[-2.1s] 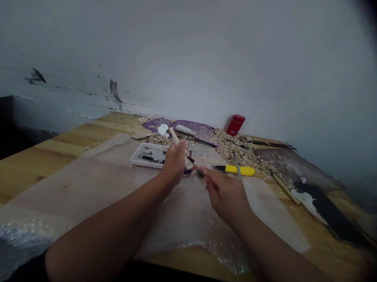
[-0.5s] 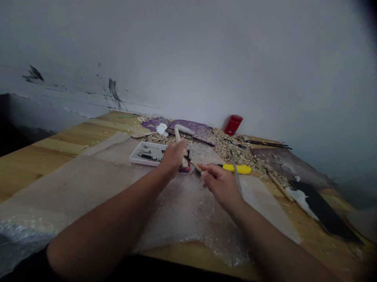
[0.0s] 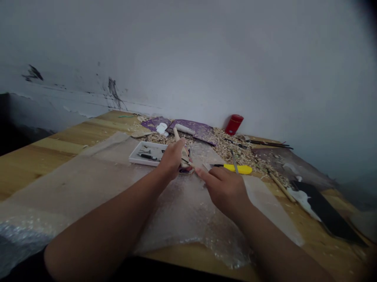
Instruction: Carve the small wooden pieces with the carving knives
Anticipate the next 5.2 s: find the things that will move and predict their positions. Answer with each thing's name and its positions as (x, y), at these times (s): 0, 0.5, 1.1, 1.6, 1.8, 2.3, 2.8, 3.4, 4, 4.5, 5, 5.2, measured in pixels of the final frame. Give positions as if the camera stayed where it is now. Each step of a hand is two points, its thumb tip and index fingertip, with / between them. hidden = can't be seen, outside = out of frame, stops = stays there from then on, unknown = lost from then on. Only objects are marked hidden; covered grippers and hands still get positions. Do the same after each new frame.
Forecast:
light wooden spoon: (181, 147) (182, 147) (185, 149) (184, 151) (185, 151) (185, 152) (186, 152) (187, 156) (185, 153) stops
left hand: (184, 138)/(187, 151) (185, 139)/(188, 152) (191, 143)/(191, 155) (191, 145)/(191, 158) (191, 145)/(191, 158) (193, 146)/(191, 157) (194, 146)/(191, 161) (195, 150)/(191, 166) (192, 144)/(190, 157) (195, 147)/(192, 161) (195, 146)/(193, 162) (193, 147)/(192, 164)
right hand: (206, 178)/(195, 168) (208, 176)/(200, 166) (209, 179)/(200, 169) (207, 177)/(198, 169) (209, 179)/(199, 174) (213, 178)/(202, 170) (207, 180)/(198, 172) (208, 176)/(200, 170) (215, 178)/(205, 169) (212, 179)/(203, 172) (210, 178)/(201, 172) (209, 177)/(200, 173)

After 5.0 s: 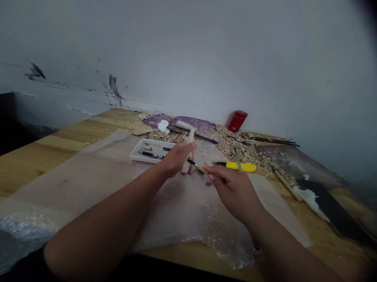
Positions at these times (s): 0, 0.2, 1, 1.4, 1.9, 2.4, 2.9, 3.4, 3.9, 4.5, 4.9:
light wooden spoon: (189, 150) (190, 150) (191, 153) (186, 147) (185, 145) (183, 144) (184, 144) (187, 148) (184, 144) (184, 142) (181, 142)
wooden-handled carving knife: (203, 170) (204, 170) (203, 170) (206, 164) (206, 165) (205, 165) (203, 167) (204, 168) (209, 159) stops
left hand: (197, 143)/(195, 159) (196, 144)/(195, 161) (198, 145)/(196, 162) (190, 139)/(191, 151) (188, 136)/(192, 150) (187, 137)/(191, 150) (190, 137)/(192, 151) (193, 139)/(195, 154) (187, 135)/(192, 146) (190, 136)/(193, 142) (187, 136)/(188, 144)
right hand: (213, 176)/(204, 170) (212, 175)/(203, 171) (217, 179)/(203, 174) (218, 174)/(208, 165) (216, 174)/(207, 165) (213, 174)/(204, 165) (212, 176)/(202, 165) (213, 175)/(204, 167) (218, 170)/(210, 160) stops

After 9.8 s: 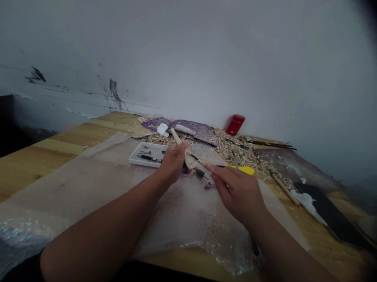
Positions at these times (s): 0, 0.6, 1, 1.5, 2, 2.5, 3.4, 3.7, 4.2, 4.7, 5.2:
right hand: (215, 177)/(206, 166) (212, 174)/(204, 166) (211, 179)/(202, 167) (209, 177)/(201, 166) (211, 177)/(200, 167) (212, 175)/(204, 166) (209, 170)/(202, 166) (213, 176)/(203, 166) (208, 174)/(201, 167) (214, 175)/(206, 167) (211, 178)/(203, 169)

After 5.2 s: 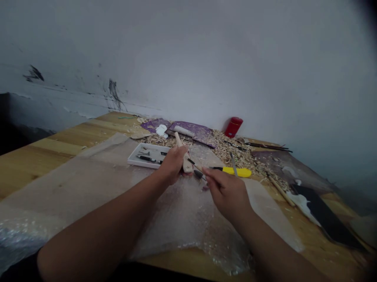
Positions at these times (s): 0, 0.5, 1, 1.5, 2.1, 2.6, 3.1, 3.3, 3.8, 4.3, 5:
light wooden spoon: (183, 152) (183, 150) (184, 154) (190, 157) (192, 158) (192, 158) (191, 158) (191, 159) (192, 159) (186, 156) (184, 154)
wooden-handled carving knife: (202, 171) (201, 170) (202, 171) (207, 165) (207, 166) (206, 166) (206, 165) (207, 165) (207, 165) (206, 166) (221, 157)
left hand: (189, 147)/(189, 155) (190, 147)/(189, 155) (191, 148)/(190, 158) (197, 155)/(198, 161) (199, 156)/(204, 159) (199, 156)/(203, 160) (198, 157)/(198, 162) (198, 156)/(198, 161) (198, 154)/(199, 163) (189, 145)/(191, 159) (188, 144)/(190, 159)
right hand: (209, 179)/(201, 171) (206, 175)/(201, 169) (211, 178)/(201, 171) (213, 175)/(208, 162) (211, 173)/(204, 165) (211, 174)/(204, 164) (210, 174)/(204, 164) (211, 173)/(205, 163) (211, 173)/(204, 164) (209, 173)/(203, 167) (224, 165)/(220, 159)

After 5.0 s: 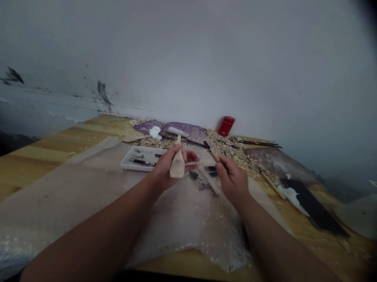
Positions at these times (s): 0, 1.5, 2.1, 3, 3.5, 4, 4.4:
light wooden spoon: (178, 156) (172, 153) (176, 154) (187, 164) (186, 162) (182, 160) (181, 158)
wooden-handled carving knife: (215, 157) (194, 175) (206, 165) (201, 167) (210, 162) (200, 167) (210, 160)
left hand: (182, 145)/(184, 160) (175, 142)/(178, 154) (178, 144)/(182, 158) (191, 154)/(197, 167) (190, 151)/(194, 166) (185, 148)/(190, 164) (183, 147)/(188, 162)
right hand: (218, 165)/(214, 158) (197, 179)/(196, 182) (208, 172)/(204, 169) (205, 174)/(197, 170) (213, 169)/(208, 168) (203, 173)/(202, 180) (213, 168)/(209, 170)

